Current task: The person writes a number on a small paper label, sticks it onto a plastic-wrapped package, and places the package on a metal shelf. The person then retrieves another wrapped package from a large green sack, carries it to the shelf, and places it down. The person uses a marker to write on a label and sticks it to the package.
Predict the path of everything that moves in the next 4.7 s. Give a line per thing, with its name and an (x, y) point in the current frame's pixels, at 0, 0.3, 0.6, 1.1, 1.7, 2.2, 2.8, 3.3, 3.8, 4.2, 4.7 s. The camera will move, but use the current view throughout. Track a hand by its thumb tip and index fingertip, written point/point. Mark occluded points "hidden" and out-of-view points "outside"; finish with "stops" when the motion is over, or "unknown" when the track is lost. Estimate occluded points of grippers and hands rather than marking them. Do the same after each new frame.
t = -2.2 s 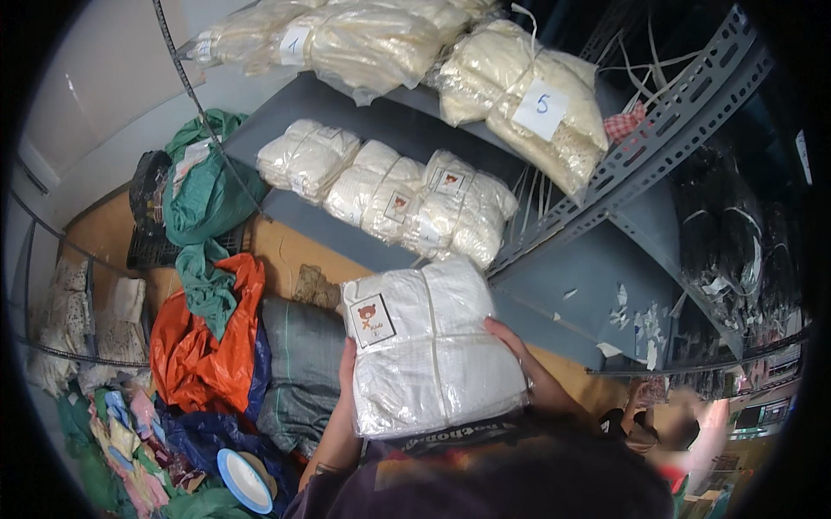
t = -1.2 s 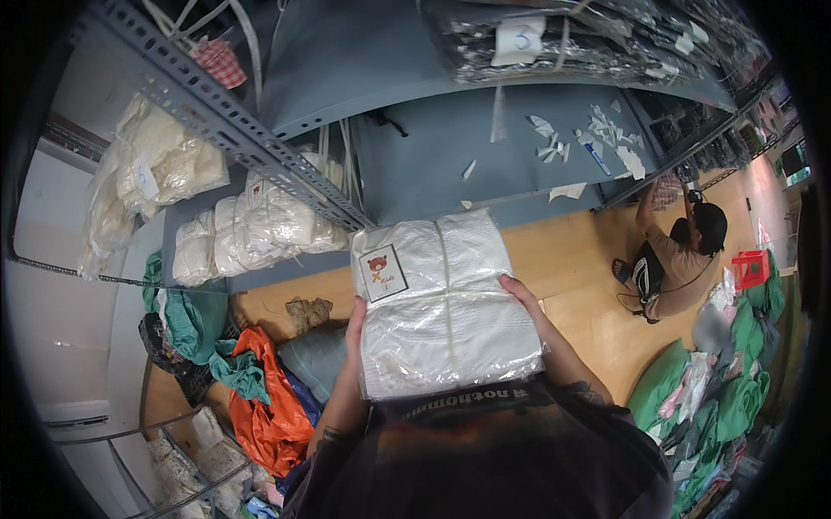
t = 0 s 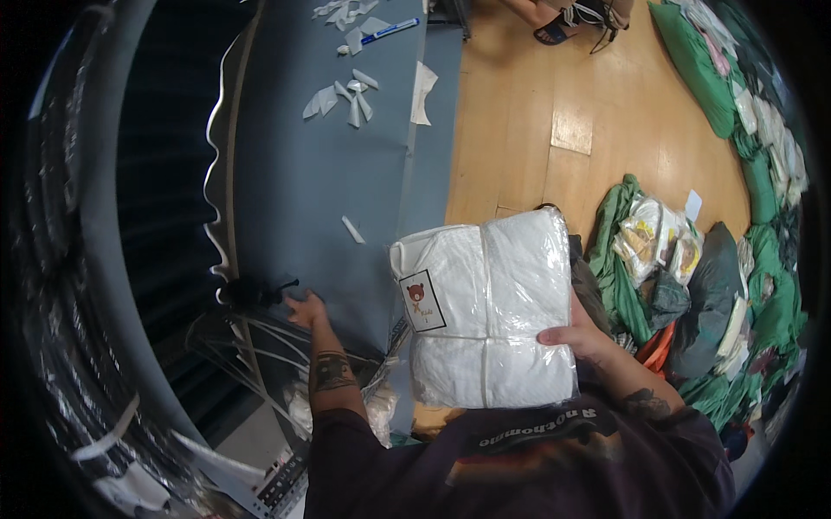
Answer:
plastic-wrapped white package with bear logo: (488, 311) (474, 285) (502, 286) (535, 259) (569, 255) (543, 232) (515, 201) (531, 227) (397, 315) (390, 307) (383, 293)
folded navy umbrella: (253, 293) (246, 297) (249, 305) (266, 275) (444, 182) (409, 189) (435, 213) stops
left hand: (305, 289)/(288, 296) (281, 283)/(271, 291) (275, 294)/(267, 301) (269, 288)/(280, 277) (457, 247)/(452, 237) (431, 210)/(420, 212) (431, 205)/(429, 207) (493, 276)/(474, 245) (394, 358)/(398, 339) (385, 347)/(377, 340) (420, 330)/(376, 343)
right hand: (541, 337)/(542, 268) (535, 311)/(532, 249) (569, 318)/(559, 264) (607, 285)/(588, 250) (623, 286)/(610, 261) (587, 245)/(581, 233) (563, 213)/(556, 205) (581, 236)/(569, 200) (378, 296)/(379, 279) (388, 230)/(384, 218) (412, 271)/(399, 247)

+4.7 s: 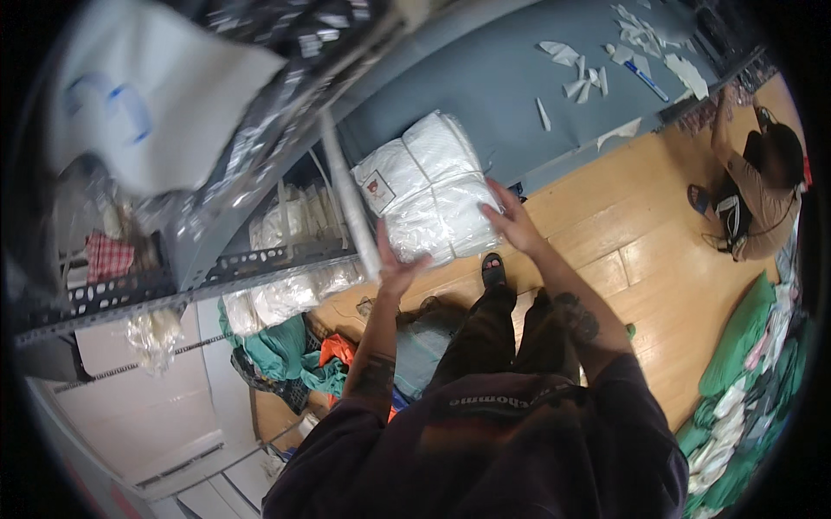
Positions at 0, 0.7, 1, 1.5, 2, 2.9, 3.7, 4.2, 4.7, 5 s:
plastic-wrapped white package with bear logo: (428, 192) (424, 184) (421, 181) (429, 184) (424, 182) (402, 164) stops
small white paper label: hidden hidden hidden hidden hidden hidden hidden hidden (654, 59) (645, 75)
left hand: (425, 253)/(376, 222) (428, 250)/(378, 223) (422, 255)/(394, 229) (407, 239)/(422, 245) (390, 222)/(411, 214) (406, 243)/(423, 243) (620, 191)/(619, 196) (659, 95)/(657, 84) (648, 65)/(651, 58) (643, 76)/(635, 66)
right hand: (483, 206)/(489, 178) (475, 192)/(492, 173) (470, 203)/(488, 178) (482, 202)/(510, 204) (480, 187)/(487, 189) (496, 198)/(499, 199) (636, 193)/(629, 194) (661, 238)/(655, 239) (651, 321)/(648, 326) (654, 305)/(649, 308)

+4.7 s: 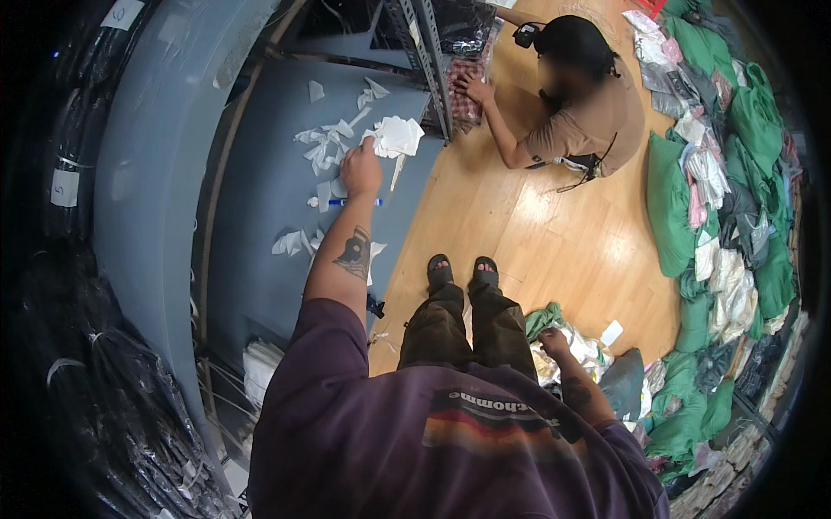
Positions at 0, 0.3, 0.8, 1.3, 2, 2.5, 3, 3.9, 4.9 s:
small white paper label: (373, 140) (370, 176) (399, 222) (430, 354) (349, 428) (322, 336) (320, 316) stops
blue and white marker: (355, 202) (355, 202) (362, 211) (357, 293) (355, 376) (413, 347) (361, 326) (337, 332) (310, 300)
blue marker cap: (336, 202) (336, 202) (348, 208) hidden hidden hidden hidden hidden (323, 327)
left hand: (371, 154)/(370, 141) (369, 180)/(358, 174) (396, 219)/(386, 210) (427, 349)/(428, 344) (349, 426)/(348, 420) (335, 346)/(319, 343) (334, 324)/(322, 318) (344, 327)/(328, 323) (316, 329)/(305, 324)
right hand: (539, 335)/(543, 336) (530, 326)/(531, 325) (508, 302)/(507, 291) (437, 351)/(420, 335) (364, 377)/(365, 372) (424, 350)/(428, 347) (372, 331)/(367, 323) (341, 337)/(332, 333) (310, 316)/(306, 308)

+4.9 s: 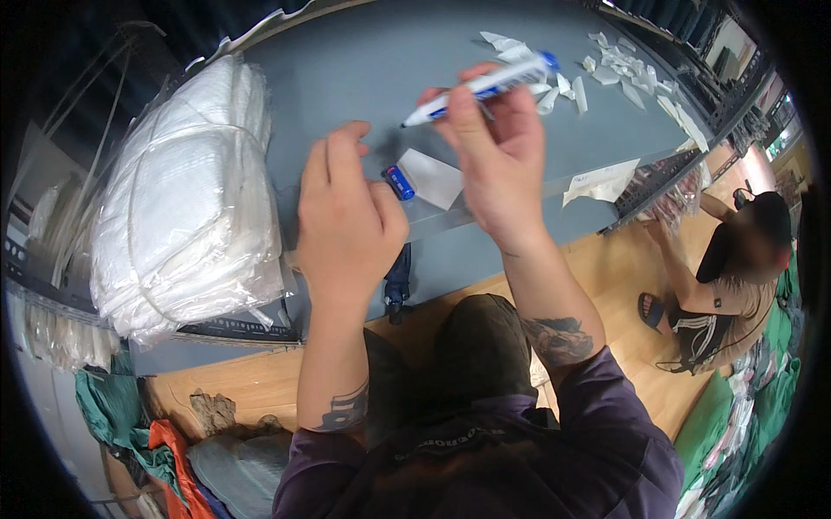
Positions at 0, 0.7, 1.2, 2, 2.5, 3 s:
small white paper label: (431, 178) (431, 178) (431, 178) (414, 145) (408, 147) (420, 153)
blue and white marker: (478, 90) (519, 106) (463, 82) (460, 69) (465, 71) (459, 74)
blue marker cap: (399, 183) (365, 146) hidden hidden hidden (354, 142)
left hand: (360, 184)/(365, 134) (393, 171)/(392, 147) (373, 151)/(361, 132) (368, 145)/(358, 129) (369, 147)/(361, 127) (348, 149)/(351, 118)
right hand: (452, 98)/(463, 79) (487, 103)/(498, 99) (434, 83)/(451, 84) (433, 71)/(446, 72) (435, 72)/(451, 73) (429, 78)/(444, 76)

